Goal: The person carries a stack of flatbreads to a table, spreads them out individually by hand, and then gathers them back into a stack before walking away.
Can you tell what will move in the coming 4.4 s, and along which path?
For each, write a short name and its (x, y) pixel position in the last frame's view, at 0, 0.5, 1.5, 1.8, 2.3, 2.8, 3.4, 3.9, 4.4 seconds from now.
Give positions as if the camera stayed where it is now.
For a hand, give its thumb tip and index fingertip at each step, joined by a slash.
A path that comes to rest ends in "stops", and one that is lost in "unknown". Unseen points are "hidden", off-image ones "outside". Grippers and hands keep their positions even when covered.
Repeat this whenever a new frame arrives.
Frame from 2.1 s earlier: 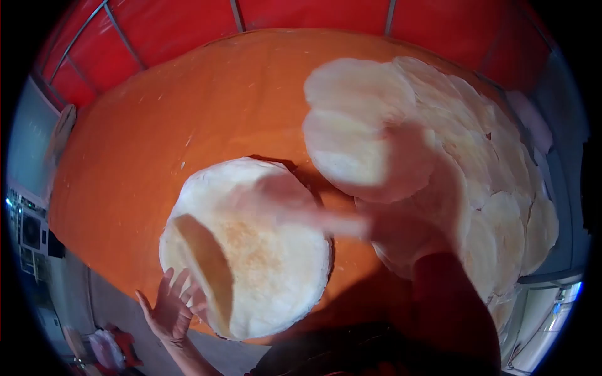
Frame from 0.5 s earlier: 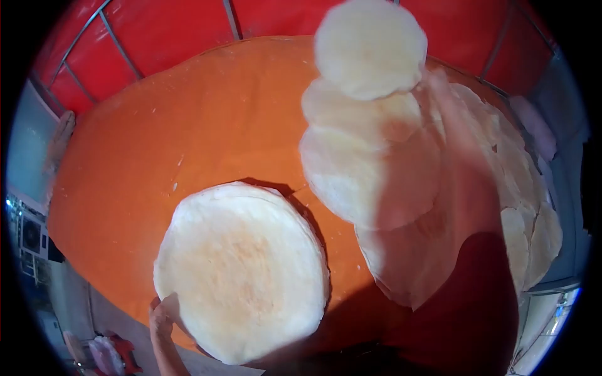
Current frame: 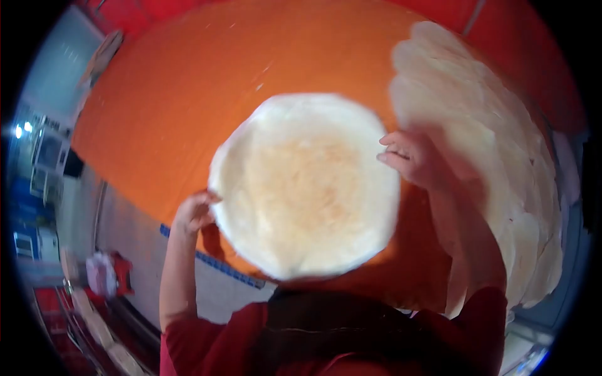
stack of flatbreads: (306, 186) (277, 194) (266, 175) (270, 175) (275, 173) (283, 175) (226, 146) (204, 143) (173, 138)
round flatbread: (306, 183) (252, 199) (241, 172) (245, 172) (251, 169) (265, 173) (396, 256) (348, 258) (348, 258)
round flatbread: hidden hidden hidden hidden hidden hidden hidden (189, 139) (149, 139)
left hand: (209, 197)/(222, 195) (219, 202)/(227, 186) (218, 194)/(238, 184) (223, 197)/(242, 186) (229, 195)/(241, 190) (232, 195)/(244, 184) (164, 124)/(165, 121) (151, 150)/(158, 145) (145, 158)/(158, 139)
right hand: (379, 160)/(381, 145) (229, 231)/(252, 173) (223, 215)/(244, 199) (223, 206)/(237, 200) (231, 198)/(233, 205) (245, 203)/(251, 201) (463, 302)/(461, 301) (201, 163)/(217, 147) (166, 153)/(175, 143)

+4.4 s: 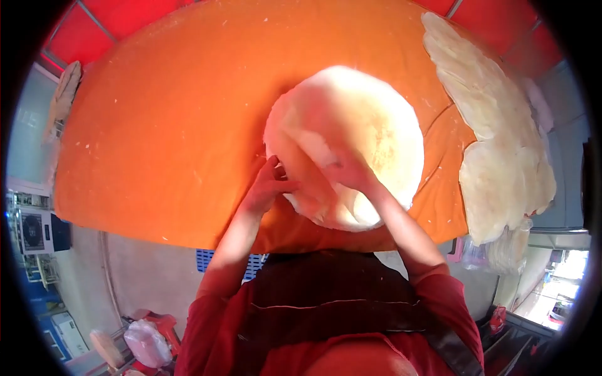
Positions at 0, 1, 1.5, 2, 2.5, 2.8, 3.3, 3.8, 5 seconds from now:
stack of flatbreads: (344, 149) (346, 153) (370, 140) (353, 143) (349, 144) (343, 149) (348, 146) (353, 143) (348, 138)
round flatbread: (334, 155) (433, 104) (466, 140) stops
round flatbread: hidden hidden (351, 145) (344, 149) (344, 152) (418, 103) (444, 56) (418, 70) (418, 70)
left hand: (297, 183)/(293, 155) (283, 165)/(290, 162) (316, 174)/(316, 148) (326, 164)/(310, 147) (303, 159)/(301, 150) (296, 172)/(291, 162) (288, 157)/(275, 148) (275, 150)/(284, 133) (319, 143)/(311, 117)
right hand: (324, 169)/(323, 155) (468, 102)/(465, 98) (409, 140)/(417, 117) (330, 179)/(319, 156) (346, 153)/(340, 156) (456, 44)/(446, 39) (494, 90)/(493, 88) (344, 163)/(352, 116) (332, 116)/(325, 123)

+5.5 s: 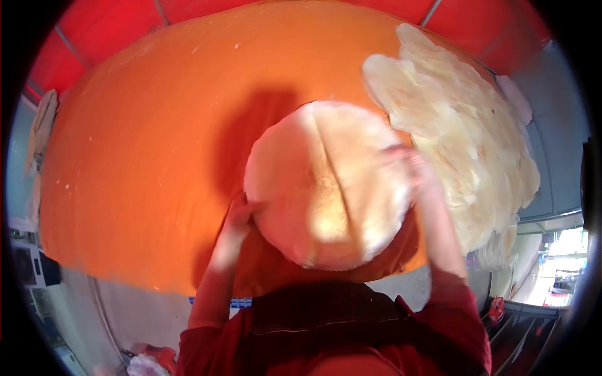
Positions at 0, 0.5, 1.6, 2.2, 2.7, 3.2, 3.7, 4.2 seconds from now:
stack of flatbreads: (315, 188) (329, 180) (336, 193) (331, 192) (276, 202) (274, 210) (261, 206) (252, 205)
round flatbread: (357, 179) (451, 29) (394, 50) (394, 50) (394, 50) (394, 50) hidden hidden
round flatbread: hidden hidden (325, 191) (325, 193) (434, 197) (428, 233) stops
round flatbread: hidden hidden hidden hidden hidden (268, 211) (247, 212) (328, 182)
left hand: (262, 202)/(267, 185) (265, 203)/(260, 188) (297, 208)/(291, 170) (275, 206)/(267, 180) (203, 212)/(207, 198) (217, 228)/(209, 202) (211, 228)/(206, 209) (194, 224)/(197, 206)
right hand: (388, 152)/(385, 146) (492, 13)/(488, 10) (295, 186)/(303, 157) (290, 190)/(291, 176) (471, 202)/(471, 195) (291, 199)/(301, 165) (225, 206)/(228, 196) (381, 125)/(383, 120)

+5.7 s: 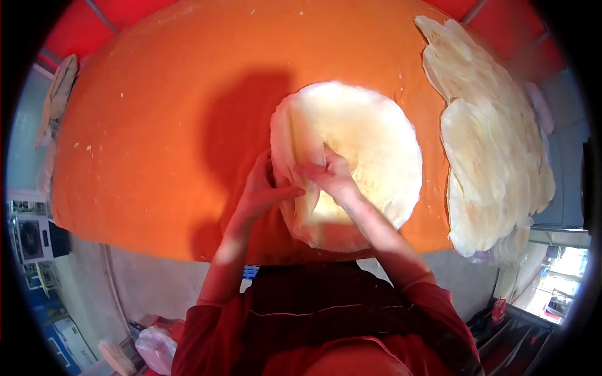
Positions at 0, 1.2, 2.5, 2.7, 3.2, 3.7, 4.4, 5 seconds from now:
stack of flatbreads: (346, 166) (353, 165) (363, 154) (357, 159) (357, 166) (329, 172) (355, 165) (342, 193)
round flatbread: (337, 167) (474, 152) (474, 152) (474, 152) (474, 152) (474, 152) hidden hidden
round flatbread: hidden (330, 153) (408, 28) (408, 28) (408, 28) (408, 28) (408, 28) hidden
round flatbread: hidden hidden (349, 157) (343, 163) (343, 167) (367, 150) (429, 78) (429, 78)
left hand: (301, 191)/(287, 150) (275, 183)/(268, 157) (317, 179)/(300, 146) (318, 183)/(297, 147) (318, 184)/(301, 150) (272, 183)/(272, 161) (275, 190)/(276, 158) (312, 177)/(294, 152)
right hand: (299, 168)/(302, 152) (350, 147)/(339, 146) (316, 155)/(326, 107) (306, 164)/(315, 131) (304, 157)/(306, 156) (391, 115)/(380, 105) (454, 108)/(458, 102) (300, 174)/(296, 155)

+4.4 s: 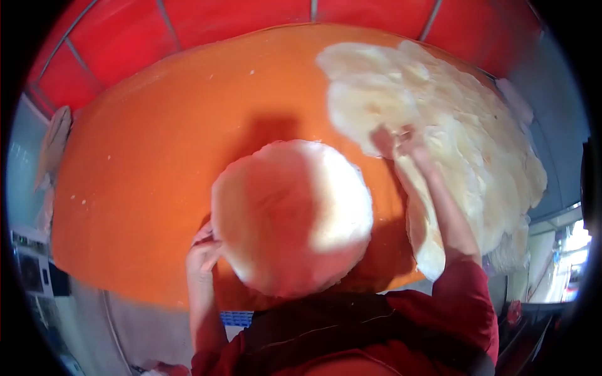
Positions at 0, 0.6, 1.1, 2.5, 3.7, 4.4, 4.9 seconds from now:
stack of flatbreads: (292, 218) (281, 234) (284, 225) (239, 225) (220, 231) (225, 250) (352, 347)
small bunch of flatbreads: hidden hidden hidden hidden (246, 223) (414, 236) (486, 362)
round flatbread: hidden (286, 214) (292, 219) (410, 230) stops
left hand: (220, 246)/(220, 219) (242, 234)/(229, 214) (229, 243)/(225, 220) (162, 260)/(164, 245) (177, 260)/(184, 248) (183, 288)/(176, 269) outside
right hand: (398, 138)/(402, 130) (236, 232)/(234, 216) (258, 219)/(256, 220) (458, 241)/(465, 238) (263, 213)/(264, 211) (501, 244)/(493, 226) (500, 363)/(504, 358)

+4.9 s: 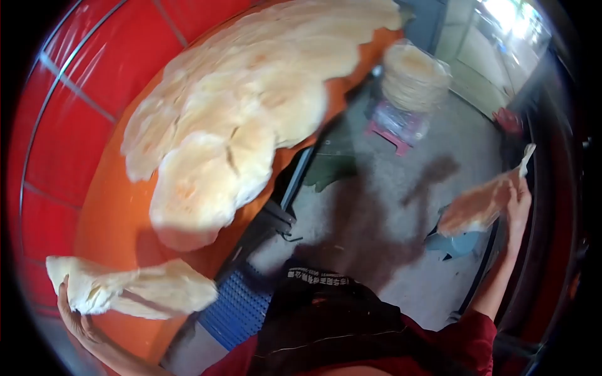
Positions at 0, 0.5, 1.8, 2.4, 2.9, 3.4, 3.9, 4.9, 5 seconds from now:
stack of flatbreads: (132, 287) (337, 56) (446, 19) (368, 25) (388, 10) stops
small bunch of flatbreads: (482, 202) (462, 220) (508, 92) (467, 27) outside outside outside outside outside
left hand: (62, 275)/(65, 261) outside/(322, 0) outside (373, 28)/(369, 29) (404, 10)/(398, 10) (393, 1)/(395, 3) outside (385, 7)/(382, 7) (386, 10)/(383, 10)
right hand: (510, 181)/(510, 169) (502, 211)/(499, 210) (516, 81)/(515, 83) (469, 20)/(469, 22) outside outside outside outside outside

